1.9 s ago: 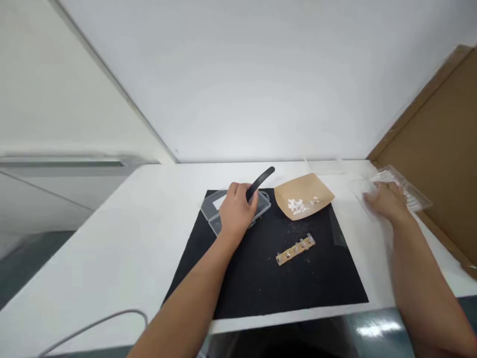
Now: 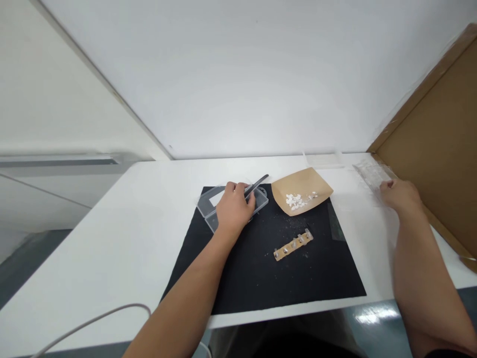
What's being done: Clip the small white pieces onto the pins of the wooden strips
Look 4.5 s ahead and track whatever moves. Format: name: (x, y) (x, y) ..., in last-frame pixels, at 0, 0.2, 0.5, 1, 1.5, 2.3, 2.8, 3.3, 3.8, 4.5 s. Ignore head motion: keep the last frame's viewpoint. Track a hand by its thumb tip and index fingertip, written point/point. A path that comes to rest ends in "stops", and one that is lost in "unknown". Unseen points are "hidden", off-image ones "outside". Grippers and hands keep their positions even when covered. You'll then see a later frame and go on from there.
left hand: (252, 193)/(248, 188) (256, 194)/(249, 189) (259, 192)/(257, 193) (256, 191)/(248, 183) (256, 193)/(241, 177) (251, 192)/(244, 177) (284, 210)/(284, 208) (306, 237)/(302, 228) (300, 226)/(300, 226) (300, 226)/(300, 227)

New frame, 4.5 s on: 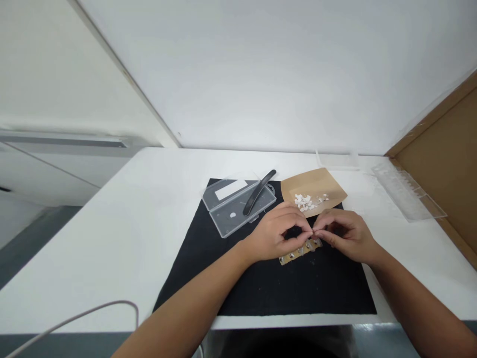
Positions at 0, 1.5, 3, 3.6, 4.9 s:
wooden strip with pins: (300, 251) (295, 253) (296, 260) stops
left hand: (313, 234)/(313, 235) (291, 256)/(295, 257) (298, 265)/(299, 266) stops
right hand: (317, 236)/(315, 234) (300, 256)/(298, 256) (303, 257)/(300, 258) stops

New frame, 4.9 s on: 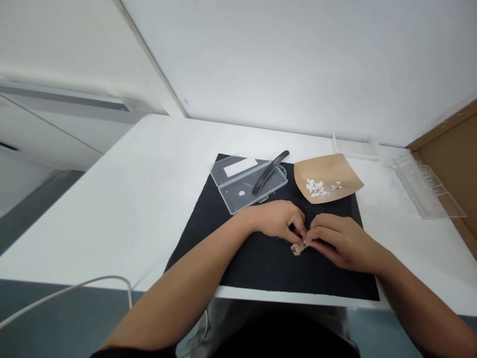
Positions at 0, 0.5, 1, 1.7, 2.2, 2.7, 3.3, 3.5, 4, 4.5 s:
small metal pin with white piece: (305, 242) (304, 242) (305, 243) (304, 242) hidden hidden (310, 240) (317, 229) (322, 219) (324, 217)
left hand: (303, 248)/(308, 250) (303, 247)/(309, 248) (303, 247)/(310, 247) (301, 246)/(308, 251) (300, 247)/(307, 248) (303, 248)/(303, 251) (311, 247)/(314, 248) (319, 235)/(321, 234) (328, 226)/(324, 223) (323, 223)/(321, 214)
right hand: (312, 243)/(307, 243) (312, 245)/(307, 245) (315, 248)/(310, 249) (307, 247)/(309, 243) (305, 244)/(310, 245) (305, 246)/(310, 243) (309, 244)/(317, 238) (309, 242)/(317, 233) (320, 227)/(321, 228) (324, 220)/(323, 224)

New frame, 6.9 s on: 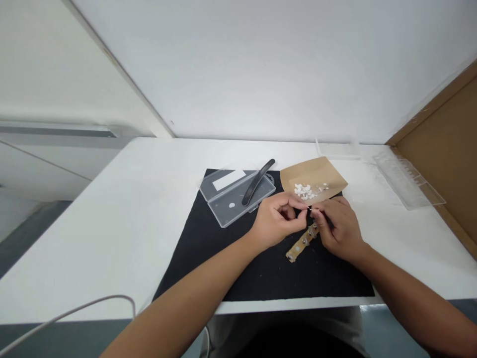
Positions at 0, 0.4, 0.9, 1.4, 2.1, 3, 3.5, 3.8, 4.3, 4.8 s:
small metal pin with white piece: (309, 208) (309, 211) (310, 212) (313, 213) (313, 214) (316, 218) (317, 217) (315, 211) (314, 215) (314, 215)
left hand: (309, 216)/(305, 212) (310, 215)/(303, 214) (312, 214)/(307, 210) (312, 216)/(308, 212) (313, 218)/(310, 215) (313, 220)/(314, 220) (311, 215)/(312, 216) (312, 216)/(315, 210) (310, 218)/(316, 217) (311, 216)/(315, 214)
right hand: (314, 212)/(310, 215) (314, 211)/(311, 219) (316, 211)/(312, 222) (317, 211)/(311, 217) (318, 211)/(315, 215) (316, 220)/(316, 219) (314, 219)/(314, 219) (318, 215)/(317, 222) (320, 215)/(325, 235) (317, 217)/(321, 232)

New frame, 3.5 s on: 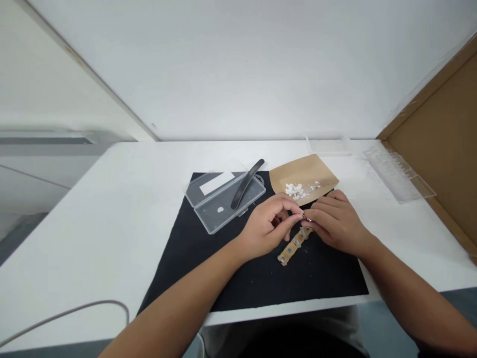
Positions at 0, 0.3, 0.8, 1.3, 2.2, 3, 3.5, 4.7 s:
small metal pin with white piece: (306, 218) (304, 212) (302, 217) (303, 216) (304, 213) (298, 221) (302, 214) (297, 224)
left hand: (300, 217)/(301, 218) (300, 217)/(304, 211) (299, 220)/(303, 219) (299, 218)/(303, 216) (297, 216)/(302, 212) (295, 220)/(284, 228) (298, 219)/(298, 219) (295, 226)/(284, 231)
right hand: (304, 220)/(304, 220) (308, 216)/(307, 223) (308, 216)/(315, 236) (306, 218)/(312, 233) (304, 219)/(307, 230) (299, 225)/(304, 234) (304, 219)/(310, 235) (298, 227)/(307, 237)

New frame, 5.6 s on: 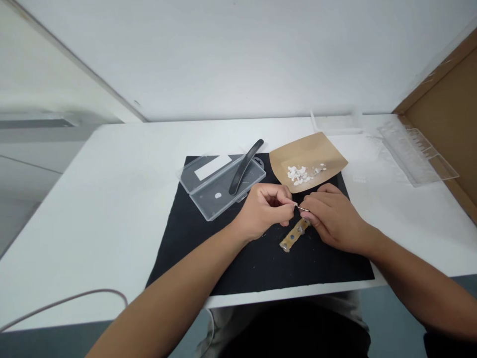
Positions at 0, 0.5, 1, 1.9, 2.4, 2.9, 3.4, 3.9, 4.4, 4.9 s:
small metal pin with white piece: (300, 208) (304, 204) (305, 206) (298, 215) (303, 207) (310, 201) (308, 203) (308, 196) (302, 200) (300, 203)
left hand: (306, 212)/(286, 213) (303, 208)/(294, 210) (303, 214)/(297, 213) (295, 218)/(287, 221) (305, 215)/(296, 215) (303, 210)/(314, 203) (304, 205)/(306, 203) (302, 203)/(307, 200) (300, 205)/(295, 212) (298, 211)/(290, 215)
right hand: (302, 213)/(305, 221) (306, 207)/(305, 218) (306, 209)/(307, 215) (304, 210)/(302, 214) (307, 206)/(304, 208) (312, 200)/(309, 212) (308, 209)/(312, 219) (313, 198)/(315, 215) (305, 201)/(306, 211) (304, 204)/(305, 217)

